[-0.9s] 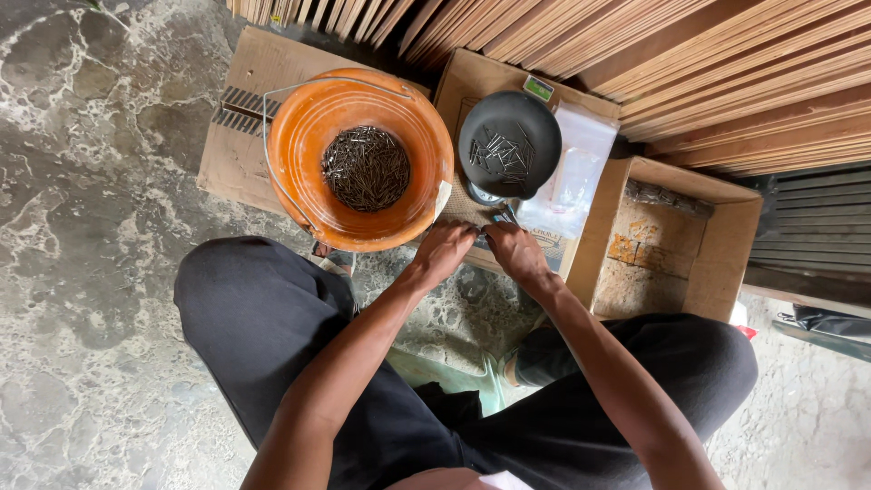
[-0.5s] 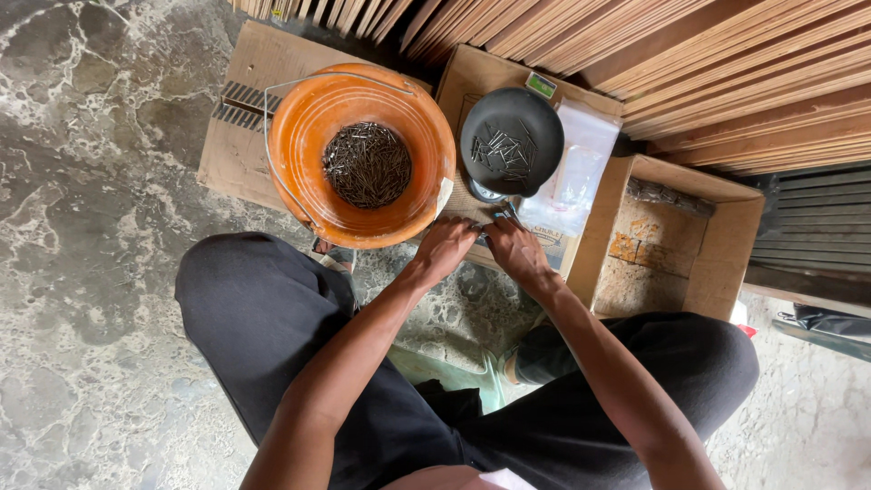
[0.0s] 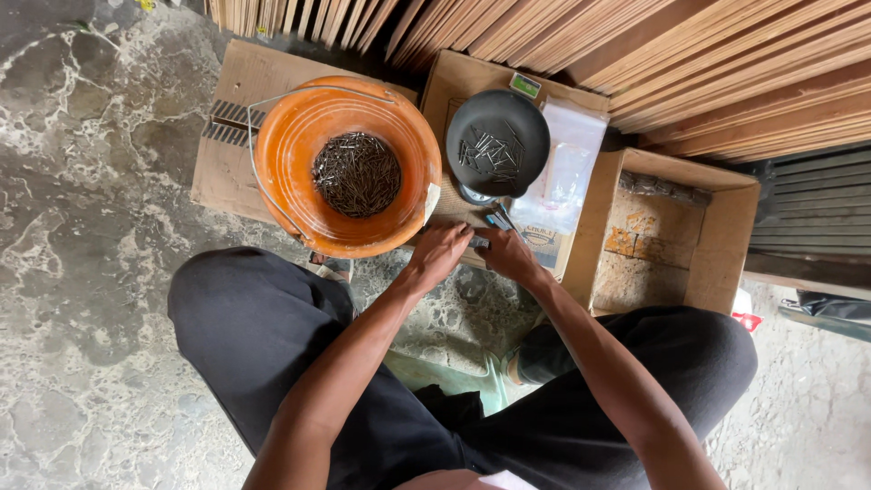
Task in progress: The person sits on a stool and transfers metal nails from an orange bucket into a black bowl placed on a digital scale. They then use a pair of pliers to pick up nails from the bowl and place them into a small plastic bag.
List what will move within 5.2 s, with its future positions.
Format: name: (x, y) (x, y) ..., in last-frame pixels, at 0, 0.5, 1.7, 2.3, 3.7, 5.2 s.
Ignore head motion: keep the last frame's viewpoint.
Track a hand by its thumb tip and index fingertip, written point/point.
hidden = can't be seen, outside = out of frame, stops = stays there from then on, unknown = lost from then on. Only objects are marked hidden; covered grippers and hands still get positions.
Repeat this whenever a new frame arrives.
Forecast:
right hand: (478, 249)/(469, 233) (509, 186)/(510, 177) (483, 237)/(480, 234) (480, 237)/(475, 232) (475, 244)/(469, 234) (509, 175)/(510, 175)

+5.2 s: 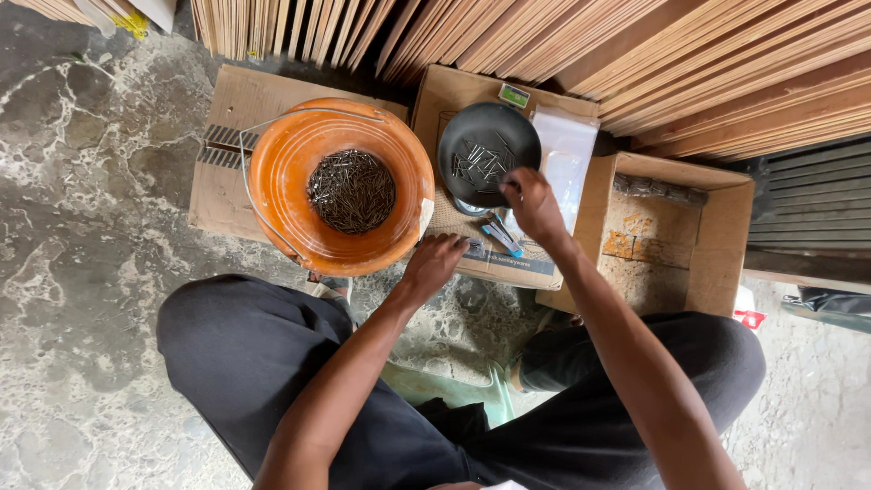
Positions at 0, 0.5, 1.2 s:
pinch of metal nails: (505, 188) (511, 177) (473, 244)
right hand: (501, 186)/(502, 185) (503, 180)/(504, 178) (474, 254)/(471, 246)

